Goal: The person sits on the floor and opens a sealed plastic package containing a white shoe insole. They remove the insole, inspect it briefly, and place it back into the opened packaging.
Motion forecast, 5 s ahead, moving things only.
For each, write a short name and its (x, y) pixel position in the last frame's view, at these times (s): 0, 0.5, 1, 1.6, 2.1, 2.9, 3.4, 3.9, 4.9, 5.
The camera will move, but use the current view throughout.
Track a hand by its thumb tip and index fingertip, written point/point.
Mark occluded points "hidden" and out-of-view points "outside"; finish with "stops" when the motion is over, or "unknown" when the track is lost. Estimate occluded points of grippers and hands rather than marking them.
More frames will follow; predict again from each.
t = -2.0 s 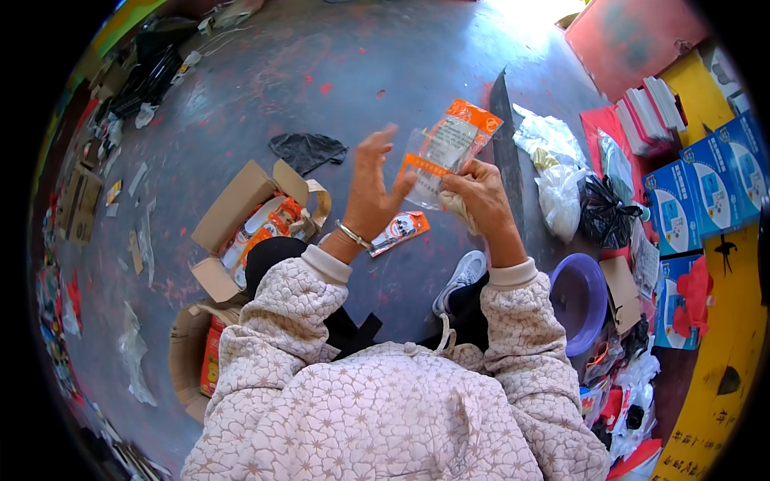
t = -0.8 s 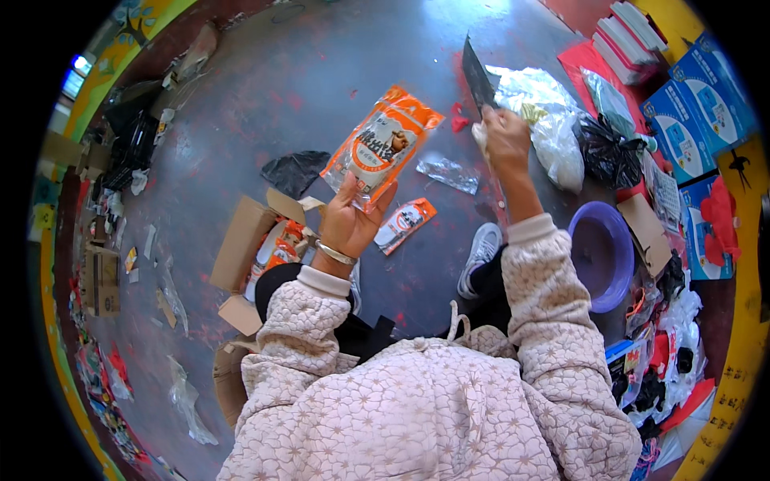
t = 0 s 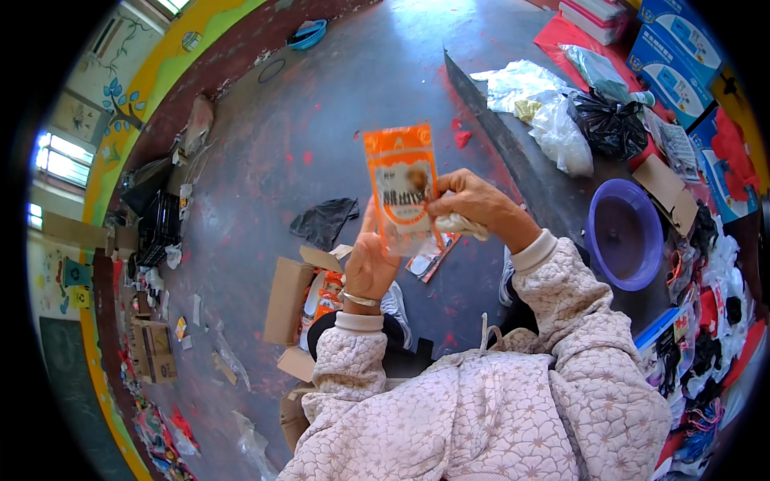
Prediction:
small orange insole packet with bear picture: (403, 188) (421, 242) (419, 246) (420, 242) (421, 238) (419, 238) (416, 239) (417, 242) (402, 236) (401, 237)
crumpled off-white cloth: (460, 225) (475, 259) (474, 256) (476, 250) (475, 248) (471, 248) (469, 249) (470, 250) (476, 253) (475, 254)
left hand: (361, 235)/(384, 197) (419, 257)/(421, 241) (419, 254)/(421, 240) (405, 255)/(414, 235) (419, 264)/(417, 238) (412, 268)/(415, 236) (400, 245)/(416, 241) (402, 244)/(417, 244) (391, 239)/(401, 235) (389, 238)/(401, 236)
right hand: (432, 212)/(424, 212) (446, 253)/(445, 253) (441, 243)/(446, 249) (443, 237)/(443, 240) (441, 233)/(442, 237) (438, 232)/(439, 237) (436, 235)/(436, 238) (436, 236)/(437, 239) (440, 246)/(448, 250) (443, 248)/(448, 251)

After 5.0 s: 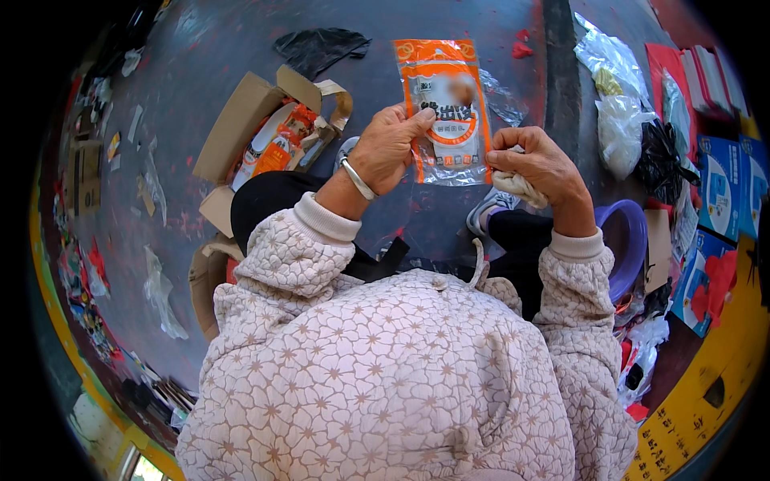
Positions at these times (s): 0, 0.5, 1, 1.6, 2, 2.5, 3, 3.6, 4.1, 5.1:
small orange insole packet with bear picture: (443, 112) (458, 104) (460, 107) (447, 105) (440, 94) (414, 78) (457, 102) (472, 117) (485, 157) (243, 159)
crumpled off-white cloth: (519, 188) (526, 185) (527, 184) (517, 182) (514, 110) (523, 133) (536, 121) (534, 100) (552, 88) (531, 107)
left hand: (430, 104)/(443, 110) (443, 160)/(457, 104) (433, 161)/(460, 105) (433, 116)/(438, 108) (434, 104)/(437, 94) (409, 85)/(411, 73) (452, 108)/(460, 98) (454, 113)/(468, 122) (467, 161)/(475, 164) (236, 162)/(237, 150)
right hand: (487, 157)/(486, 162) (498, 155)/(495, 159) (497, 153)/(494, 156) (490, 153)/(486, 158) (526, 76)/(527, 78) (509, 119)/(512, 108) (543, 85)/(540, 87) (550, 81)/(551, 82) (562, 70)/(564, 69) (530, 87)/(534, 85)

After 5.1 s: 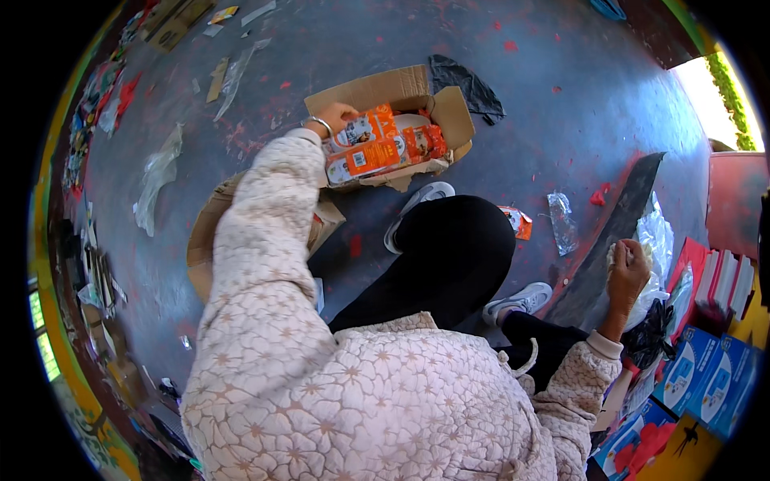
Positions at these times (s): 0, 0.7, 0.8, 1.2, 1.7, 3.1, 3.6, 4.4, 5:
long orange packet with white insoles: (516, 222) (516, 222) (516, 222) (516, 222) (516, 222) (497, 226) (582, 234) (621, 258) (598, 292)
crumpled off-white cloth: (612, 256) (606, 254) (605, 258) (590, 252) (530, 252) hidden hidden (631, 297) (621, 300)
left hand: (347, 123)/(355, 115) (340, 166)/(340, 148) (347, 166)/(342, 146) (371, 143)/(367, 128) (481, 288)/(489, 283) (485, 289)/(496, 280) (501, 295)/(513, 286) (585, 192)/(600, 171) (583, 281)/(572, 272)
right hand: (622, 243)/(623, 243) (615, 241)/(616, 240) (615, 246)/(616, 245) (598, 228)/(597, 234) (536, 243)/(539, 242) (516, 228)/(515, 228) (589, 233)/(591, 235) (633, 272)/(639, 275) (619, 268)/(620, 268)

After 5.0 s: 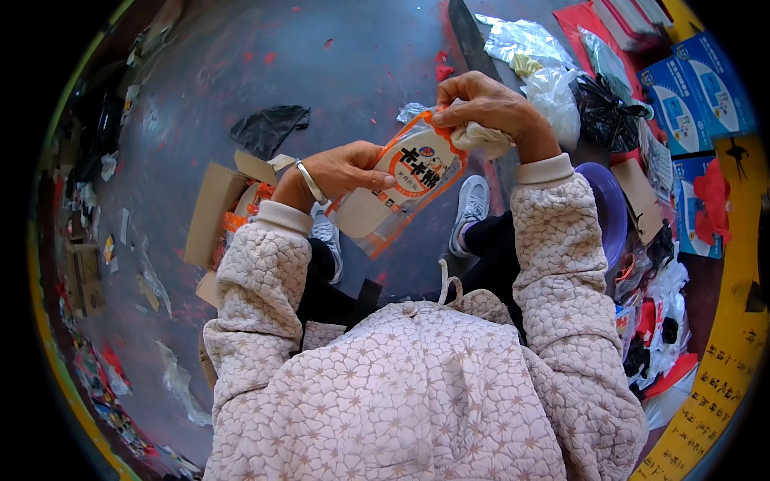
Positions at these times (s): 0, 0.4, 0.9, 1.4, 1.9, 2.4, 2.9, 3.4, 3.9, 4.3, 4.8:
long orange packet with white insoles: (399, 184) (399, 149) (386, 145) (349, 114) (355, 107) (342, 104) (342, 114) (334, 101) (332, 113) (352, 121) (334, 118)
crumpled off-white cloth: (482, 139) (474, 81) (495, 84) (397, 163) (432, 103) (475, 102) (447, 144) (411, 177) (424, 175) (432, 166) (428, 165)
left hand: (400, 182)/(408, 176) (396, 150)/(401, 132) (381, 144)/(390, 119) (320, 102)/(347, 95) (333, 99)/(358, 89) (317, 100)/(346, 86) (325, 108)/(338, 103) (350, 103)/(342, 91) (304, 92)/(315, 84) (335, 115)/(339, 108) (332, 114)/(330, 107)
right hand: (439, 123)/(447, 118) (473, 57)/(476, 59) (500, 45)/(498, 50) (352, 196)/(353, 192) (435, 60)/(429, 61) (474, 66)/(472, 69) (425, 104)/(429, 121) (388, 136)/(383, 144) (397, 137)/(393, 146) (416, 115)/(406, 144) (411, 116)/(402, 144)

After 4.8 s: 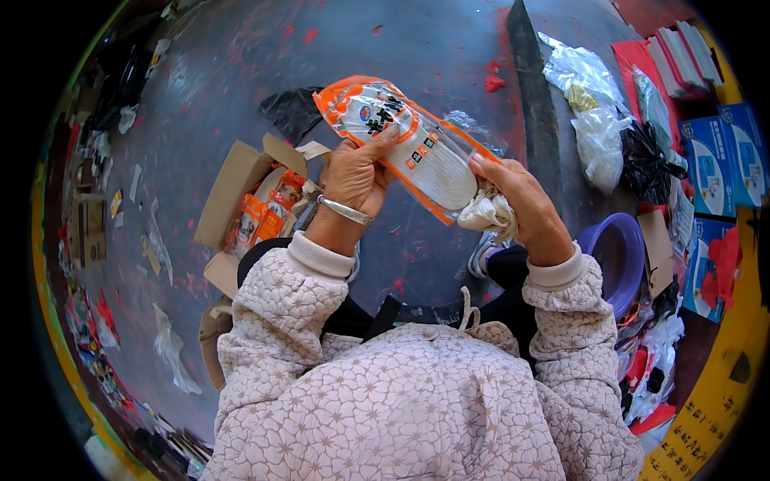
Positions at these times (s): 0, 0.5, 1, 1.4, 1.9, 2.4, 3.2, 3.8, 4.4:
long orange packet with white insoles: (403, 144) (397, 149) (393, 137) (410, 132) (384, 141) (380, 133) (385, 120) (399, 107) (428, 71)
crumpled off-white cloth: (488, 212) (484, 208) (476, 198) (489, 192) (488, 182) (475, 195) (483, 190) (487, 186) hidden
left hand: (391, 126)/(387, 116) (392, 125)/(386, 123) (392, 120)/(389, 114) (388, 125)/(390, 114) (421, 155)/(420, 140) (420, 152)/(418, 138) (439, 155)/(435, 116) (397, 118)/(408, 107) (327, 100)/(364, 108)
right hand: (484, 156)/(462, 179) (470, 155)/(450, 170) (454, 172)/(459, 150) (476, 153)/(473, 136) (492, 136)/(481, 131) (461, 154)/(456, 153) (475, 139)/(464, 134) (478, 144)/(480, 150) (489, 139)/(490, 134)

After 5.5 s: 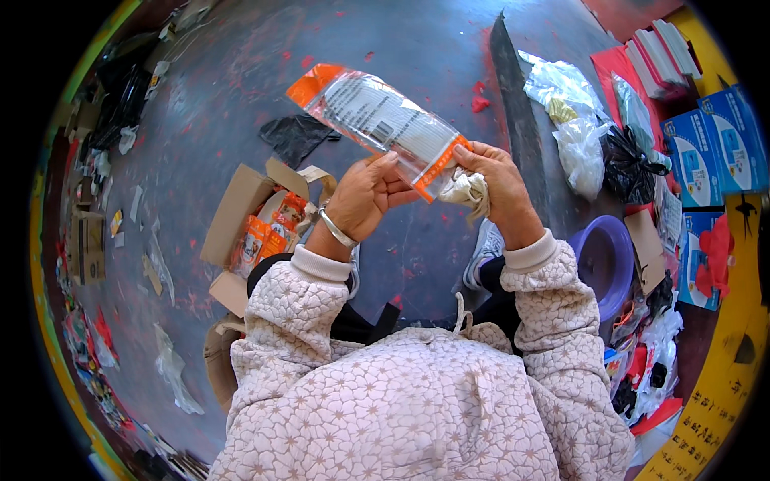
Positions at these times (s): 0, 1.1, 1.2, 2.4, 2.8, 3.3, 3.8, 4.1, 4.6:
long orange packet with white insoles: (379, 125) (352, 161) (350, 158) (381, 213) (352, 163) (355, 166) (354, 155) (356, 154) (360, 152)
crumpled off-white cloth: (467, 191) (459, 200) (459, 197) (444, 207) (446, 199) (449, 201) (448, 202) (445, 212) (447, 198)
left hand: (397, 156)/(411, 158) (406, 160)/(421, 159) (407, 159)/(421, 159) (436, 181)/(428, 171) (410, 176)/(422, 167) (422, 191)/(425, 176) (420, 174)/(415, 167) (424, 171)/(418, 165) (422, 160)/(424, 160)
right hand: (457, 146)/(446, 149) (445, 155)/(436, 165) (444, 154)/(435, 165) (439, 166)/(436, 173) (441, 163)/(442, 175) (438, 164)/(436, 176) (430, 170)/(440, 171) (430, 182)/(432, 171) (443, 169)/(440, 167)

